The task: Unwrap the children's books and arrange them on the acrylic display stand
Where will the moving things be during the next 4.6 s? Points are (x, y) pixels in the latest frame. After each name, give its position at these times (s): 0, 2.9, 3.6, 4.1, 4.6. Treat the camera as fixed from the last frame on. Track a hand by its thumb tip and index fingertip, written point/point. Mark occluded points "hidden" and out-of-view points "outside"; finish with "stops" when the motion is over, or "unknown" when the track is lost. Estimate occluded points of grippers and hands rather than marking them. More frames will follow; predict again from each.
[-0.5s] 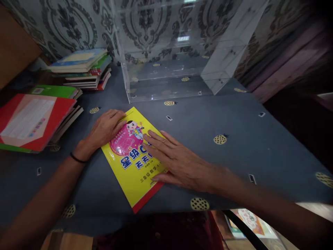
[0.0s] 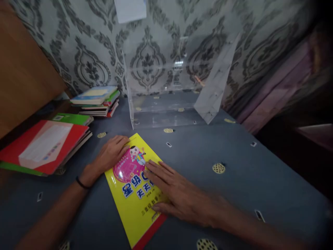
yellow children's workbook: (138, 179) (135, 170) (140, 165) (137, 163) (140, 153)
left hand: (129, 146)/(131, 143) (114, 140)/(125, 144) (118, 134)/(125, 134) (120, 134)/(124, 134) (121, 132)/(126, 129)
right hand: (151, 209)/(141, 173) (152, 155)/(144, 154) (156, 152)/(154, 149) (156, 151)/(149, 147) (158, 146)/(143, 141)

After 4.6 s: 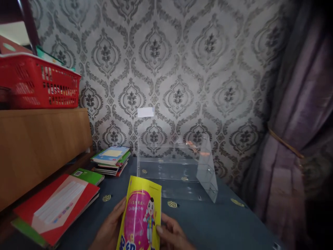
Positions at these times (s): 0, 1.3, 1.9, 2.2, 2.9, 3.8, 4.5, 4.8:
yellow children's workbook: (140, 233) (141, 200) (153, 125) (154, 109) (157, 112) (156, 122) stops
left hand: (127, 202)/(131, 199) (121, 186)/(127, 185) (135, 116)/(138, 116) (138, 102)/(139, 103) (142, 107)/(142, 108) (143, 117)/(142, 118) (142, 131)/(142, 132) (142, 131)/(141, 132)
right hand: (157, 227)/(145, 217) (160, 195)/(151, 185) (166, 125)/(167, 122) (165, 108)/(168, 105) (167, 112)/(169, 109) (166, 122)/(166, 118) (168, 128)/(165, 127) (167, 129)/(165, 127)

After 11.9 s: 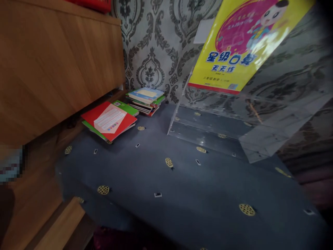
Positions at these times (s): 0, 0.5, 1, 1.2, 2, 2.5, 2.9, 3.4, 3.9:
red and pink book: (109, 119) (109, 119) (112, 120) (113, 120) (132, 135) (137, 138) (143, 143) (158, 158) (157, 159)

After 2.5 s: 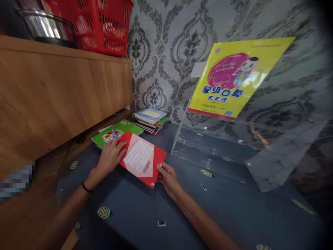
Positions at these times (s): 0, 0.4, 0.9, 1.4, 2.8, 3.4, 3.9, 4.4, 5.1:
red and pink book: (140, 156) (146, 162) (161, 179) (160, 180) (161, 182) (162, 183) (160, 184) (159, 185) (156, 182)
left hand: (124, 148)/(126, 144) (130, 153)/(131, 149) (141, 168)/(144, 169) (140, 161)/(144, 162) (133, 186)/(135, 181) (136, 170)/(136, 170) (139, 159)/(139, 161) (138, 159)/(141, 157) (144, 153)/(145, 153)
right hand: (154, 163)/(152, 162) (163, 170)/(160, 169) (178, 186)/(177, 187) (165, 175)/(160, 176) (131, 176)/(128, 169) (139, 165)/(135, 160) (141, 162)/(139, 156) (142, 162)/(141, 153) (147, 165)/(147, 154)

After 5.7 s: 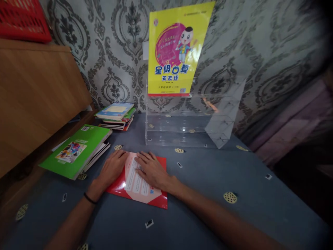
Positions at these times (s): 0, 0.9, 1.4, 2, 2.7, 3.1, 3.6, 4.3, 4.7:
left hand: (125, 158)/(129, 155) (135, 158)/(135, 159) (143, 161)/(142, 155) (146, 164)/(146, 154) (154, 164)/(153, 157) (158, 166)/(159, 158) (159, 167)/(163, 159) (163, 176)/(166, 169) (163, 185)/(167, 177)
right hand: (136, 169)/(133, 160) (158, 170)/(154, 163) (158, 171)/(154, 163) (158, 171)/(153, 163) (160, 170)/(154, 163) (166, 164)/(159, 161) (172, 162)/(165, 150) (171, 162)/(164, 153) (169, 163)/(162, 155)

